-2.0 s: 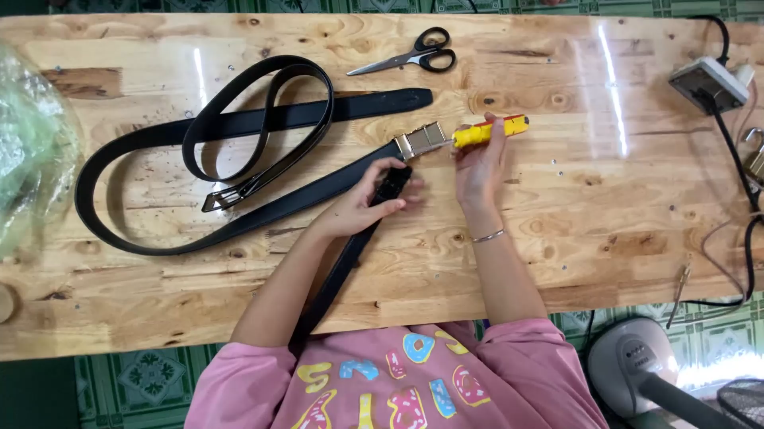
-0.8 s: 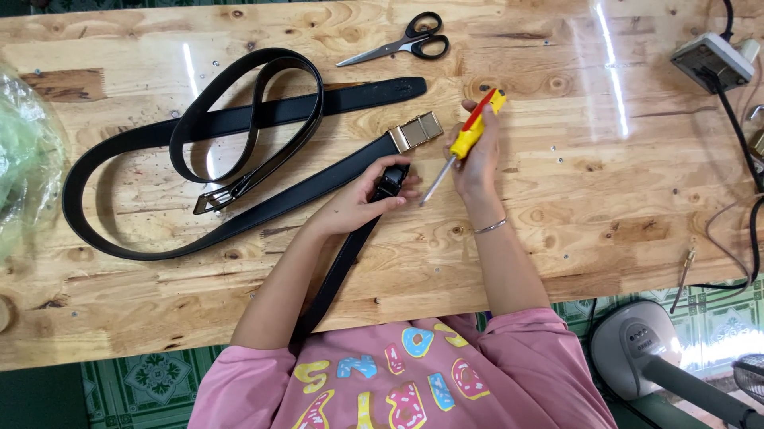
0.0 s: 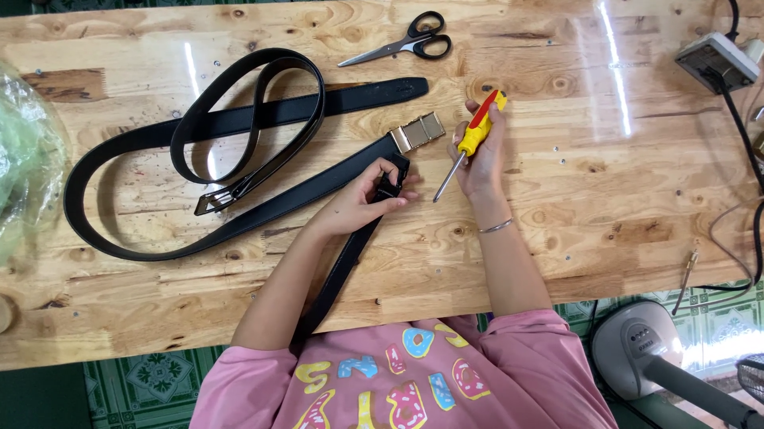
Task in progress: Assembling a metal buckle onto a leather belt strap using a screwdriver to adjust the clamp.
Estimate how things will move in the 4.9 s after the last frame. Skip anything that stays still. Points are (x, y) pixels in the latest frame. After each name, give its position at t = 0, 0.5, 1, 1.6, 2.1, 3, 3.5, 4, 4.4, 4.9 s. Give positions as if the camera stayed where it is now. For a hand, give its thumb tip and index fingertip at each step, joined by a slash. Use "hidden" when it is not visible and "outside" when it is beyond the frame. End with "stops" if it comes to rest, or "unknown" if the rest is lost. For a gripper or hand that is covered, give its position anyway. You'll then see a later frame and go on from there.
left hand: (404, 199)/(393, 182) (405, 199)/(393, 183) (405, 198)/(393, 181) (402, 201)/(397, 138) (411, 209)/(412, 152) (409, 198)/(401, 142) (408, 200)/(400, 146) stops
right hand: (495, 106)/(468, 102) (493, 105)/(468, 102) (484, 105)/(469, 102) (473, 109)/(481, 103) (485, 107)/(476, 103) (487, 110)/(486, 103) (483, 115)/(483, 107) (501, 108)/(497, 103) stops

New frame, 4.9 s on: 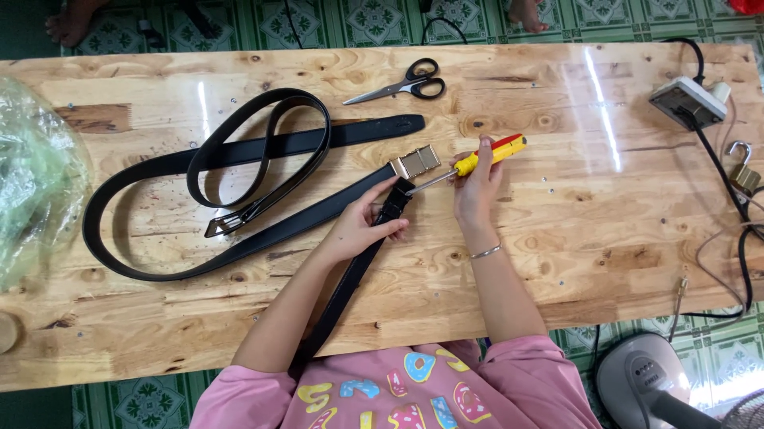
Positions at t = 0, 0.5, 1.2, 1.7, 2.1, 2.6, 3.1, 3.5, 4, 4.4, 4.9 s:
left hand: (402, 226)/(397, 176) (400, 227)/(395, 176) (406, 224)/(402, 207) (405, 227)/(403, 209) (405, 226)/(401, 210) (403, 224)/(399, 209) (403, 223)/(399, 210) (408, 225)/(396, 199) (408, 223)/(398, 182) (408, 223)/(401, 194) (410, 233)/(405, 209)
right hand: (486, 141)/(484, 137) (486, 142)/(482, 138) (487, 140)/(483, 137) (486, 138)/(481, 136) (487, 138)/(482, 136) (486, 137)/(482, 134) (488, 140)/(485, 136) (492, 153)/(497, 143) (481, 148)/(487, 138) (475, 146)/(482, 138) (466, 147)/(470, 143)

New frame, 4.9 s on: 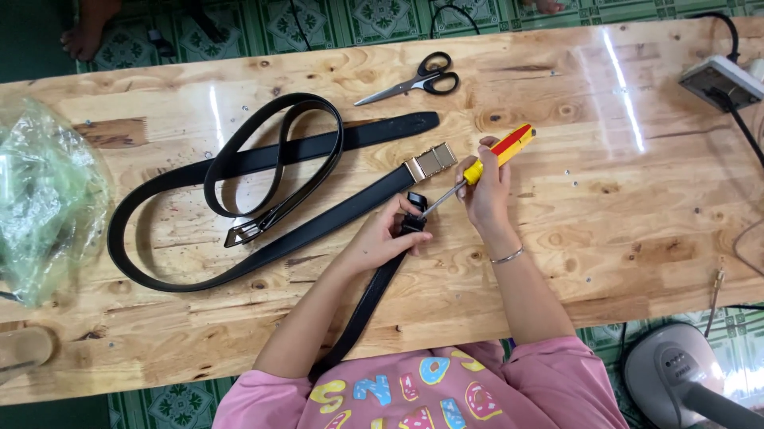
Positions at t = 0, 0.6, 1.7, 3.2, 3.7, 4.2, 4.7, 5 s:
yellow and red screwdriver: (475, 172) (507, 153) (499, 165) stops
black belt with black clamp buckle: (369, 300) (366, 296) (360, 297) (531, 258) (509, 269) (506, 246) (573, 224) (567, 214)
left hand: (427, 238)/(421, 213) (422, 229)/(422, 214) (412, 221)/(419, 219) (327, 417)/(347, 406) (288, 410)/(282, 422) (337, 348)/(370, 345) (343, 321)/(346, 372) (388, 342)/(386, 321)
right hand: (482, 145)/(486, 141) (491, 147)/(505, 125) (479, 171)/(516, 134) unknown

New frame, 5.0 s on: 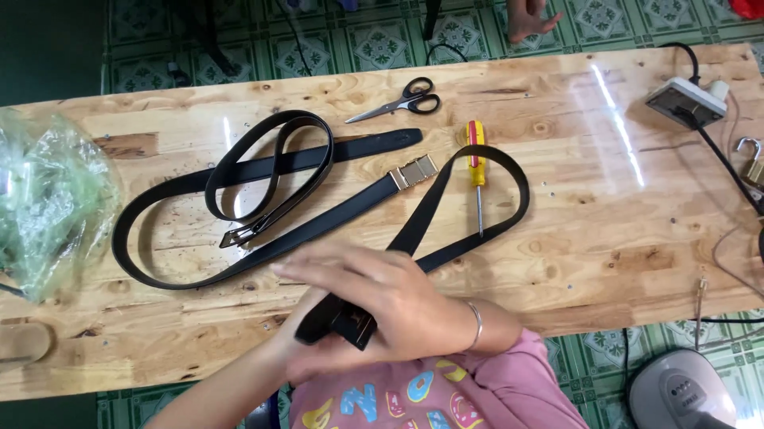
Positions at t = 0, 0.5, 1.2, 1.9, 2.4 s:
black belt with black clamp buckle: (523, 197) (538, 189) (546, 198) (537, 198) (528, 200)
left hand: (370, 330)/(369, 310) (416, 271)/(387, 183) (443, 284)/(431, 328) (434, 291)/(452, 311) (427, 280)/(425, 311)
right hand: (306, 376)/(284, 270) (400, 225)/(386, 234) (435, 239)/(391, 249) (412, 255)/(386, 249) (424, 270)/(384, 207)

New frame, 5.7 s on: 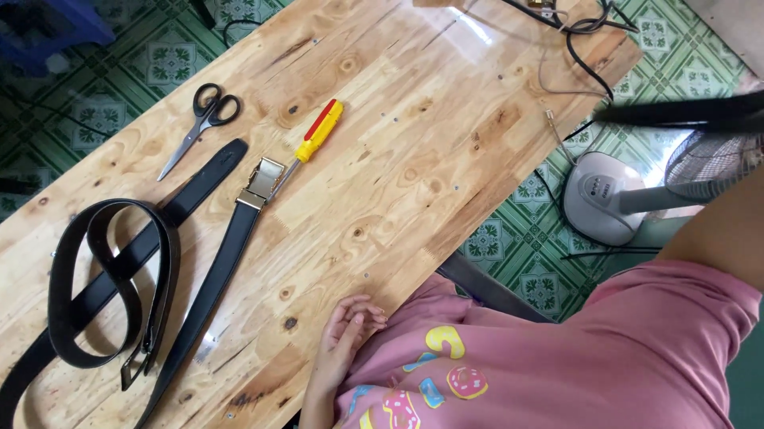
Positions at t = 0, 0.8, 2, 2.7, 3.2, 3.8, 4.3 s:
yellow and red screwdriver: (307, 149) (307, 149) (295, 166) (331, 206) (284, 220) (227, 273) (163, 357)
black belt with black clamp buckle: (686, 113) (453, 100) (426, 111) stops
black belt with metal pin buckle: (122, 281) (122, 281) (122, 281) (116, 284) (91, 325) (119, 327) (18, 336)
left hand: (360, 316)/(370, 301) (350, 326)/(359, 303) (167, 341)/(147, 329) (155, 360)/(136, 355) (162, 374)/(157, 360) outside/(110, 403) outside/(103, 428)
right hand: (683, 35)/(678, 55) outside (331, 152)/(305, 134) (360, 191)/(345, 177) (304, 250)/(309, 232) (220, 317)/(248, 293) (185, 398)/(210, 354)

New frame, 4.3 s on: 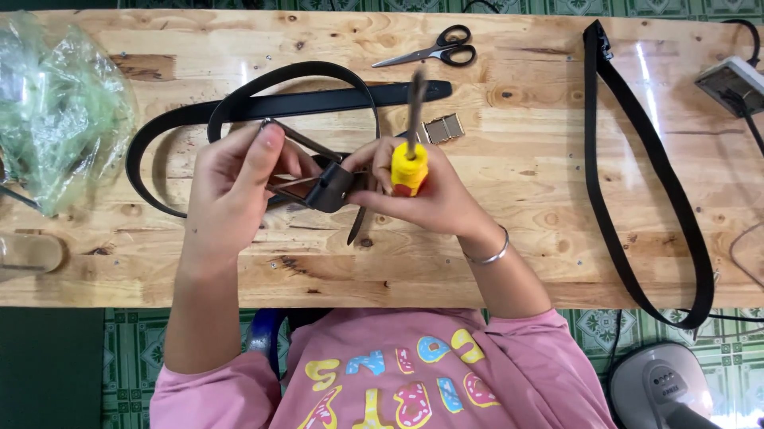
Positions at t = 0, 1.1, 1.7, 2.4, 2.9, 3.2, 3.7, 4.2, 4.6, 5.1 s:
yellow and red screwdriver: (409, 157) hidden hidden (509, 136) (504, 137) (527, 128) (552, 118) (544, 131) (540, 127) (547, 121)
black belt with metal pin buckle: (292, 72) (442, 173) (434, 267) (352, 233) (428, 208) (438, 212) (382, 261) (385, 258) (385, 257) (380, 262)
left hand: (275, 131)/(298, 175) (291, 177)/(313, 139) (220, 360)/(236, 353) (201, 325)/(196, 321) (436, 219)/(425, 192) (452, 214)/(442, 187) (459, 173)/(455, 149) (466, 167)/(458, 153) (454, 187)/(454, 161) (450, 194)/(464, 167)

